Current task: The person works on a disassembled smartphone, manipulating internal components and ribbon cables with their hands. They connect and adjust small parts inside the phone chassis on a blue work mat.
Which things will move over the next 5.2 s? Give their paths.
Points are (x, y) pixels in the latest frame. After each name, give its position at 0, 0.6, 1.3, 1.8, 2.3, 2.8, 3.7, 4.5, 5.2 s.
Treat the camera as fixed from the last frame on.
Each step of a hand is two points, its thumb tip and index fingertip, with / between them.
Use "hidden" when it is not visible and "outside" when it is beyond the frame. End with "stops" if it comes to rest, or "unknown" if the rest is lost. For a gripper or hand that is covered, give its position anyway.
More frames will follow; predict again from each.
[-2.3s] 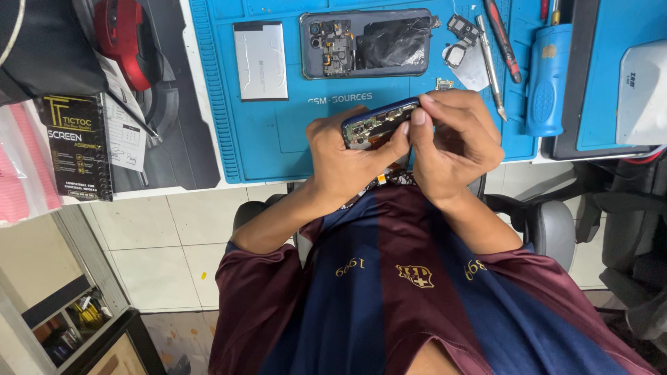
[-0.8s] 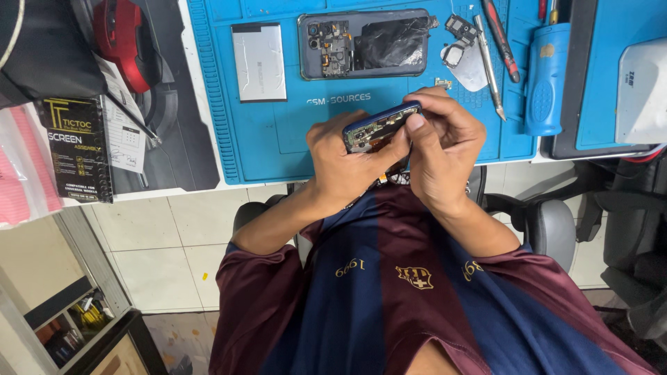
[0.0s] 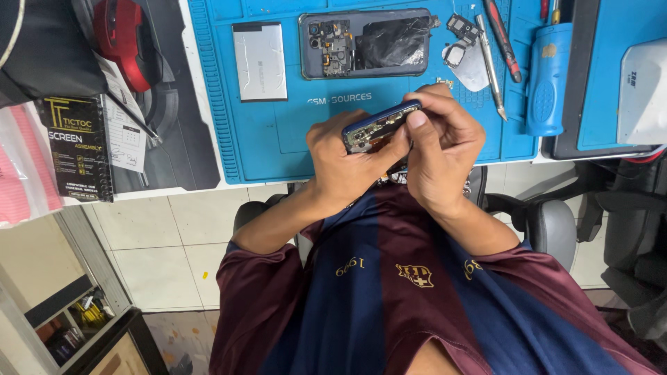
open smartphone chassis with orange ribbon cables: (381, 138) (382, 138) (385, 139) (370, 131) (372, 137) (371, 133) (375, 123) stops
left hand: (409, 128)/(383, 128) (409, 128)/(384, 128) (409, 130)/(389, 127) (395, 104)/(388, 100) (382, 105)/(382, 96) (385, 107)/(376, 91) (388, 105)/(376, 94) (391, 107)/(380, 95) (395, 107)/(380, 98)
right hand: (412, 115)/(411, 100) (414, 115)/(413, 105) (419, 114)/(416, 104) (477, 50)/(482, 40) (427, 103)/(436, 98) (400, 113)/(409, 101) (400, 101)/(410, 94) (400, 101)/(411, 95) (404, 99)/(416, 99)

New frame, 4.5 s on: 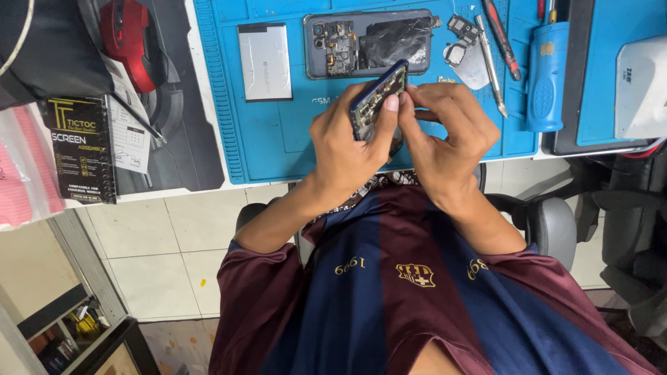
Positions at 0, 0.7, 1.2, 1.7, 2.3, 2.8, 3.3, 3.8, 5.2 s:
right hand: (402, 94)/(413, 87) (406, 91)/(417, 91) (404, 90)/(414, 85) (405, 91)/(414, 86) (411, 94)/(418, 89) (413, 96)/(418, 87) (403, 95)/(409, 90) (401, 101)/(410, 96) (401, 106)/(408, 102)

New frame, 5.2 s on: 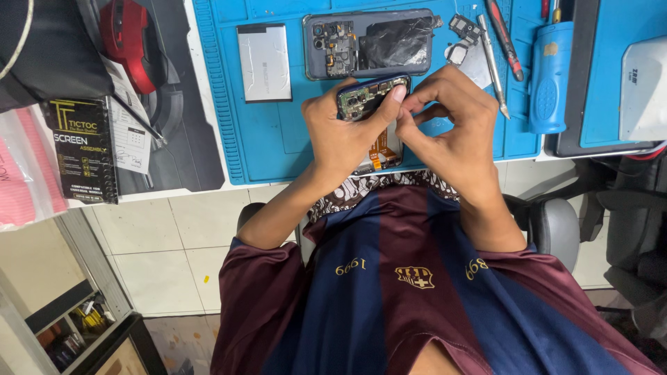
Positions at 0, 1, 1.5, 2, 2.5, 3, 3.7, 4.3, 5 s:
left hand: (400, 91)/(388, 86) (405, 104)/(386, 107) (410, 111)/(383, 110) (407, 113)/(384, 115) (409, 115)/(383, 117) (410, 117)/(383, 122) (406, 116)/(377, 125) stops
right hand: (401, 107)/(408, 103) (418, 95)/(419, 85) (421, 98)/(425, 96) (418, 100)/(422, 94) (418, 105)/(420, 94) (417, 105)/(422, 97) (416, 106)/(418, 95) stops

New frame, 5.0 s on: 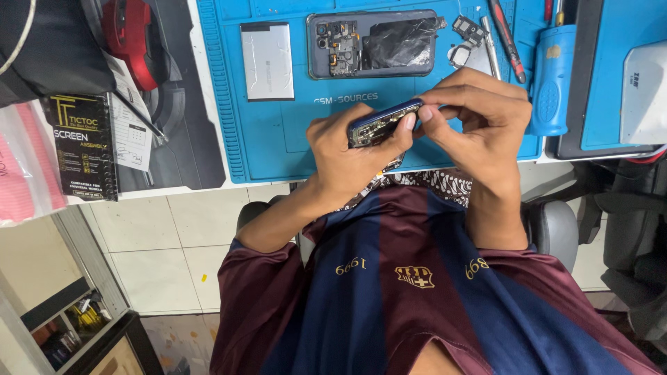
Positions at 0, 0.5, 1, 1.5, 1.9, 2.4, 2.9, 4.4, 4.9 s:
open smartphone chassis with orange ribbon cables: (384, 134) (384, 135) (385, 136) (381, 138) (381, 139) (379, 134) (379, 134) (385, 109) (390, 109)
left hand: (411, 117)/(382, 130) (411, 118)/(380, 129) (413, 121)/(384, 125) (407, 113)/(391, 114) (403, 112)/(387, 119) (396, 103)/(392, 94) (398, 99)/(392, 95) (401, 68)/(394, 60) (409, 71)/(402, 61)
right hand: (420, 106)/(421, 96) (421, 104)/(424, 95) (422, 106)/(427, 106) (422, 100)/(421, 94) (421, 95)/(421, 90) (400, 121)/(419, 107) (399, 118)/(415, 113) (408, 89)/(417, 79) (410, 90)/(423, 83)

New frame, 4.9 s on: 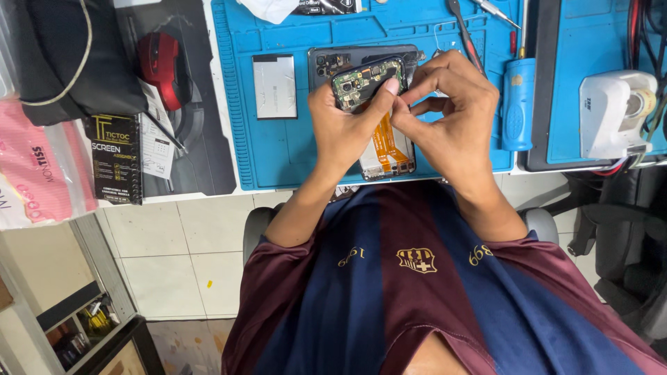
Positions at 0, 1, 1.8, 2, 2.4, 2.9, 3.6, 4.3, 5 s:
open smartphone chassis with orange ribbon cables: (377, 117) (380, 122) (379, 121) (382, 122) (381, 121) (385, 124) (378, 115) (354, 95) (352, 95)
left hand: (393, 84)/(387, 76) (396, 91)/(391, 83) (396, 86)/(389, 80) (397, 88)/(391, 80) (393, 92)/(387, 96) (393, 91)/(389, 92) (379, 84)/(367, 74) (338, 68)/(329, 57) (335, 64)/(327, 53)
right hand: (394, 100)/(404, 93) (404, 97)/(417, 75) (400, 108)/(414, 78) (404, 93)/(416, 69) (405, 97)/(417, 69) (412, 97)/(414, 68) (404, 110)/(411, 99) (412, 131)/(424, 117) (420, 128)/(428, 131)

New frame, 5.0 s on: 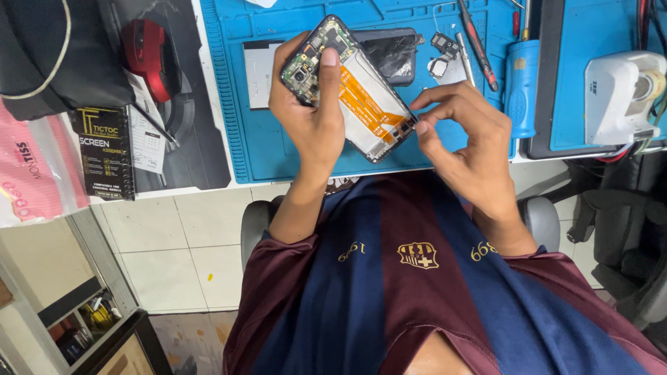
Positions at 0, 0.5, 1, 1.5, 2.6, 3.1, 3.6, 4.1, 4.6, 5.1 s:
open smartphone chassis with orange ribbon cables: (349, 90) (346, 89) (343, 89) (342, 90) (350, 95) (347, 94) (355, 95) (362, 98) (365, 103) (366, 110)
left hand: (330, 56)/(321, 45) (328, 55)/(313, 41) (344, 55)/(311, 40) (347, 57)/(312, 46) (364, 60)/(325, 51) (359, 59)/(319, 52) (363, 56)/(314, 42) (368, 63)/(330, 51) (369, 71)/(333, 60) (370, 80)/(333, 64)
right hand: (421, 123)/(429, 127) (417, 126)/(424, 127) (411, 124)/(419, 122) (382, 119)/(400, 110) (398, 106)/(402, 89) (382, 90)/(388, 83) (383, 76)/(396, 78) (381, 72)/(396, 74) (385, 79)/(389, 63) (385, 81)/(392, 70)

